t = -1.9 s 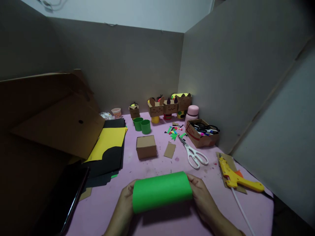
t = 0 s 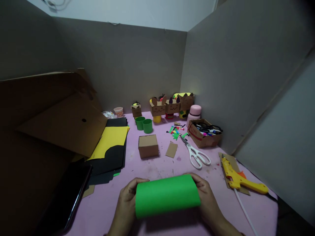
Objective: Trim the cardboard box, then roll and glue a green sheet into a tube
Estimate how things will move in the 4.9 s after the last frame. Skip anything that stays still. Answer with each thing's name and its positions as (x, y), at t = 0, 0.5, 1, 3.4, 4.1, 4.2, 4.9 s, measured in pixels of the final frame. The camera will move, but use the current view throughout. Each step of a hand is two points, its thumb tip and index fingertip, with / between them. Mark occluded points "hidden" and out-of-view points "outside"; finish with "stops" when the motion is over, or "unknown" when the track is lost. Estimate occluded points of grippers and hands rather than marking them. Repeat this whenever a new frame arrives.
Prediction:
green paper sheet: (167, 195) (168, 205) (162, 205) (160, 199) (174, 190) (175, 190) (177, 198)
left hand: (147, 194)/(148, 185) (152, 193)/(148, 193) (148, 200)/(150, 193) unknown
right hand: (183, 183)/(181, 183) (186, 188)/(183, 187) (188, 189)/(179, 193) (177, 187)/(178, 193) (184, 181)/(182, 178) (185, 182)/(184, 179) (189, 191)/(187, 185)

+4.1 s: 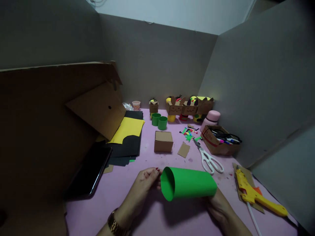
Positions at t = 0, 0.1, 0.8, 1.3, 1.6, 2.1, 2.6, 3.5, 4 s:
green paper sheet: (188, 184) (189, 184) (190, 192) (189, 194) (186, 191) (179, 178) (183, 188) (181, 182) (181, 172)
left hand: (163, 168)/(164, 182) (163, 169)/(168, 180) (160, 179)/(165, 178) (162, 179)/(161, 180) (163, 180)/(158, 176) (168, 178)/(162, 167) (158, 173)/(161, 162) (152, 178)/(163, 175) (156, 174)/(163, 170)
right hand: (198, 179)/(194, 176) (198, 180)/(195, 177) (201, 189)/(198, 183) (208, 190)/(204, 185) (203, 184)/(199, 181) (196, 175)/(197, 182) (204, 182)/(199, 177) (204, 181)/(200, 176) (204, 175)/(202, 172)

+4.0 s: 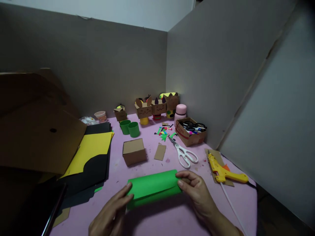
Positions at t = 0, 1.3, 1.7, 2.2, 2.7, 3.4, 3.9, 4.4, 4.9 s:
green paper sheet: (154, 188) (149, 187) (148, 186) (149, 189) (152, 188) (152, 191) (154, 193) (155, 202) (152, 181)
left hand: (125, 204)/(132, 195) (136, 197)/(137, 195) (137, 195)/(139, 190) (138, 195)/(140, 193) (137, 196)/(140, 196) (138, 196)/(139, 203) (138, 198)/(137, 207) (136, 196)/(129, 213) (131, 199)/(129, 209)
right hand: (178, 182)/(176, 177) (170, 185)/(170, 187) (169, 184)/(170, 188) (170, 184)/(171, 190) (171, 182)/(171, 188) (172, 181)/(174, 190) (174, 181)/(176, 192) (172, 181)/(178, 193) (176, 183)/(174, 188)

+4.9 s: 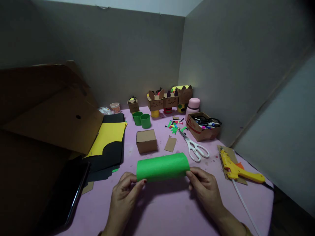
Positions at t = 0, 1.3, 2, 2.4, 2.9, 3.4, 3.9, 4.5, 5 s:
green paper sheet: (163, 167) (163, 183) (164, 180) (164, 180) (163, 181) (162, 181) (160, 174) stops
left hand: (144, 180)/(142, 188) (153, 182)/(144, 192) (150, 180)/(153, 180) (150, 181)/(147, 168) (147, 177)/(148, 175) (148, 177)/(147, 175) (149, 182)/(138, 159) (154, 181)/(157, 183) (151, 178)/(156, 182)
right hand: (186, 172)/(183, 176) (180, 169)/(182, 176) (182, 169)/(183, 176) (182, 169)/(184, 178) (180, 171)/(180, 175) (179, 172)/(180, 176) (180, 171)/(181, 176) (181, 170)/(183, 177) (179, 171)/(182, 178)

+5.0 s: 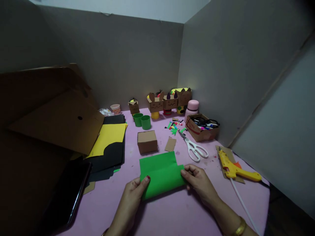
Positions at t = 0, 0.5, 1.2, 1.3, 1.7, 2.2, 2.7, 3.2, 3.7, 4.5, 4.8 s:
yellow hot glue gun: (234, 170) (234, 170) (234, 170) (234, 170) (234, 170) (227, 165) (245, 172) (178, 207) (173, 205) (166, 203) (166, 203)
left hand: (153, 177)/(158, 181) (159, 190)/(161, 182) (150, 175)/(155, 176) (150, 174)/(155, 176) (155, 180)/(159, 175) (153, 182)/(155, 176) (153, 185)/(155, 177) (154, 188)/(158, 181) stops
right hand: (180, 170)/(183, 177) (180, 170)/(184, 177) (180, 168)/(182, 175) (180, 168)/(182, 174) (187, 166)/(185, 167) (238, 173)/(227, 161) (239, 182)/(233, 172) (179, 230)/(168, 214) unknown

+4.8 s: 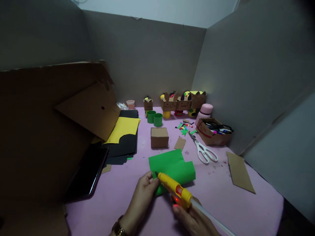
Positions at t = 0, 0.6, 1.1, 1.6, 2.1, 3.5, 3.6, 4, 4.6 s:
yellow hot glue gun: (176, 190) (178, 190) (182, 188) (186, 187) (188, 186) (196, 185) (197, 185) (199, 184) (204, 183)
right hand: (173, 208)/(168, 202) (175, 206)/(170, 198) (179, 204)/(174, 198) (183, 201)/(177, 194) (185, 201)/(180, 194) (192, 196)/(186, 192) (192, 197)/(186, 188) (194, 195)/(187, 185) (198, 194)/(193, 186)

